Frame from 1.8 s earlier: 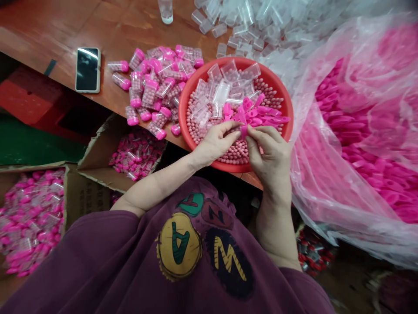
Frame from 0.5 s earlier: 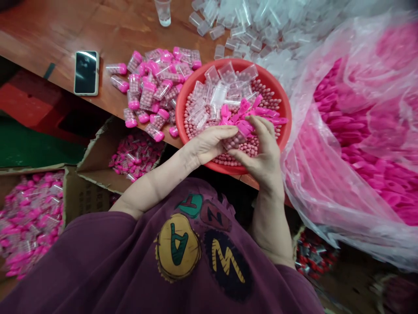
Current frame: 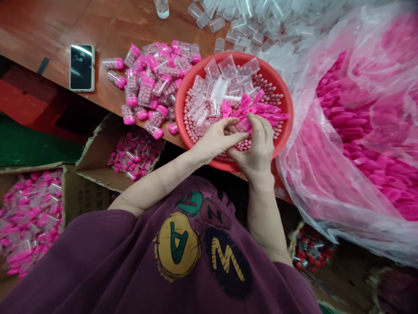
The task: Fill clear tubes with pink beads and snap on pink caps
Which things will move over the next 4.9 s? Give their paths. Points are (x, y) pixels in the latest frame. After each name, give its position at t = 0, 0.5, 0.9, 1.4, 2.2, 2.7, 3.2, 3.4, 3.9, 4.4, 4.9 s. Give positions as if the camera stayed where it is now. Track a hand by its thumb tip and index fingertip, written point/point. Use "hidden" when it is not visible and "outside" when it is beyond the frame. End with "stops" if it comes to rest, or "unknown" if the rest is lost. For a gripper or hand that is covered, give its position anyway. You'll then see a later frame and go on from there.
clear plastic tube: (238, 134) (239, 140) (214, 120) hidden hidden hidden hidden hidden hidden hidden hidden
pink cap: (244, 125) (244, 130) (221, 109) hidden hidden hidden hidden hidden hidden hidden hidden
clear plastic tube: hidden hidden hidden hidden (217, 118) (215, 129) (227, 130) (232, 131) (229, 127) (231, 131) (229, 134)
left hand: (249, 128)/(243, 125) (250, 129)/(245, 140) (216, 104)/(219, 107) (183, 121)/(187, 119) (216, 131)/(222, 120) (209, 134)/(215, 131) (222, 146)/(229, 143) (230, 143)/(236, 133) (229, 138)/(238, 121) (234, 135)/(235, 133) (232, 138)/(235, 136)
right hand: (224, 140)/(239, 114) (226, 139)/(241, 121) (233, 136)/(247, 112) (216, 134)/(213, 127) (214, 138)/(211, 130) (248, 123)/(250, 112) (248, 132)/(239, 125) (250, 131)/(243, 121) (248, 123)/(243, 111) (242, 137)/(231, 121) (226, 143)/(233, 137)

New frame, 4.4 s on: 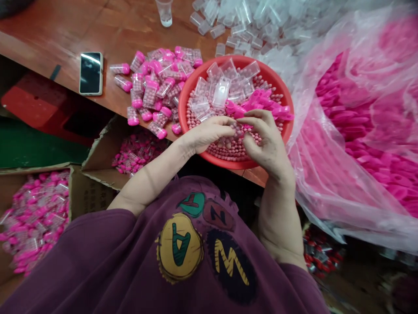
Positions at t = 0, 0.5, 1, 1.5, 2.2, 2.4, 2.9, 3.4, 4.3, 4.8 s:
clear plastic tube: (234, 130) (231, 133) (221, 118) (232, 119) (229, 119) (231, 121) (236, 128) (228, 128) hidden hidden
pink cap: hidden hidden (229, 146) (253, 112) (237, 115) (239, 116) (243, 120) (233, 116) hidden hidden
clear plastic tube: hidden hidden hidden hidden hidden hidden hidden hidden (220, 119) (229, 131)
left hand: (236, 134)/(238, 132) (234, 137)/(238, 135) (222, 109)/(228, 105) (233, 122)/(239, 111) (237, 120)/(241, 116) (242, 120)/(243, 119) (248, 124)/(241, 123) (242, 120)/(234, 121) (151, 119)/(153, 115) (215, 142)/(224, 144)
right hand: (244, 135)/(233, 120) (228, 141)/(235, 135) (234, 139)/(235, 140) (252, 116)/(254, 106) (241, 121)/(233, 117) (242, 128)/(235, 121) (229, 134)/(239, 111) (220, 129)/(232, 109) (218, 124)/(215, 120) (224, 130)/(224, 124)

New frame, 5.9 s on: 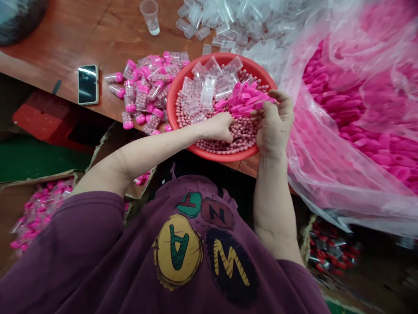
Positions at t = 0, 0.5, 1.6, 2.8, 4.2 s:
clear plastic tube: hidden (220, 118) (217, 124) (211, 112) (217, 117)
pink cap: hidden hidden hidden (230, 119) (223, 110)
left hand: (226, 141)/(229, 137) (221, 121)/(227, 118) (220, 110)/(223, 122) (225, 115)/(220, 109) (227, 115)/(228, 117)
right hand: (265, 94)/(262, 91) (241, 110)/(239, 107) (221, 137)/(223, 136) (221, 124)/(225, 112) (228, 113)/(222, 106)

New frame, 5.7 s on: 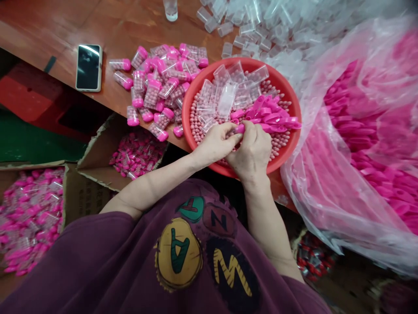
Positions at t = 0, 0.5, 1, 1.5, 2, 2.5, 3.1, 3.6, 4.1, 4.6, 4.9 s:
clear plastic tube: (234, 137) (171, 113) hidden hidden hidden hidden hidden hidden hidden hidden hidden
pink cap: (239, 128) (172, 101) hidden hidden hidden hidden hidden hidden hidden hidden hidden
clear plastic tube: hidden hidden hidden (220, 126) (234, 131) (247, 137) (241, 137) (238, 140) (225, 120) (240, 127) (239, 127)
pink cap: hidden hidden hidden hidden hidden hidden hidden hidden (222, 141) (256, 122) (252, 118)
left hand: (244, 134)/(244, 136) (181, 108)/(178, 94) (175, 125)/(180, 119) (214, 131)/(222, 119) (220, 134)/(224, 136) (243, 145)/(252, 140) (247, 132)/(256, 133) (247, 122)/(243, 137) (230, 94)/(238, 109) (237, 131)/(252, 123) (246, 125)/(248, 127)
right hand: (230, 138)/(237, 120) (237, 129)/(240, 113) (222, 140)/(222, 131) (219, 133)/(210, 129) (237, 140)/(234, 138) (266, 125)/(262, 123) (252, 142)/(248, 127) (242, 145)/(249, 142) (224, 144)/(223, 138) (255, 125)/(259, 122) (255, 127)/(253, 115)

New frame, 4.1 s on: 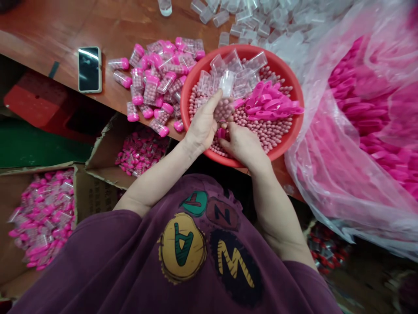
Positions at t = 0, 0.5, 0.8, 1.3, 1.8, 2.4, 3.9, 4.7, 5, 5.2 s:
clear plastic tube: (223, 111) (239, 117) (238, 116) (242, 121) (244, 120) (243, 124) (241, 127) (249, 128) stops
pink cap: (222, 133) (255, 111) (250, 107) (253, 114) (253, 116) (253, 117) (254, 119) (257, 121) (255, 118) (253, 120)
left hand: (226, 83)/(237, 99) (236, 120)/(251, 111) (245, 114)/(246, 115) (254, 116)/(251, 118) (251, 116)/(254, 113) (251, 115)/(255, 113) (251, 111)/(247, 123) (264, 130)/(266, 121) (264, 116)/(260, 128) (250, 116)/(247, 129)
right hand: (224, 136)/(224, 130) (255, 114)/(259, 110) (254, 115)/(251, 102) (256, 114)/(255, 107) (261, 116)/(254, 108) (261, 116)/(255, 108) unknown

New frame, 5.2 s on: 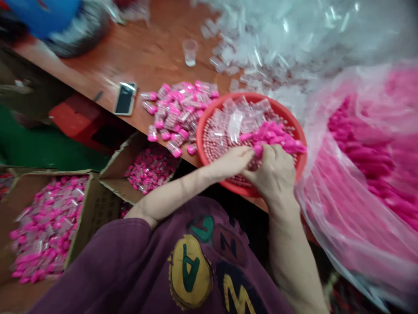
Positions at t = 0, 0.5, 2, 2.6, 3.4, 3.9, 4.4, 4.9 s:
clear plastic tube: (253, 160) hidden (185, 86) stops
pink cap: (258, 151) hidden (178, 84) stops
clear plastic tube: hidden hidden hidden (242, 145) (253, 152) (244, 151) (236, 147) (235, 141)
pink cap: hidden hidden hidden hidden hidden hidden (259, 156) (247, 144)
right hand: (239, 158)/(253, 145) (252, 138)/(254, 128) (251, 135)/(250, 137) (253, 148)/(243, 147) (278, 150)/(271, 146) (257, 152)/(248, 141) (258, 147)/(262, 147) (246, 150)/(243, 150)

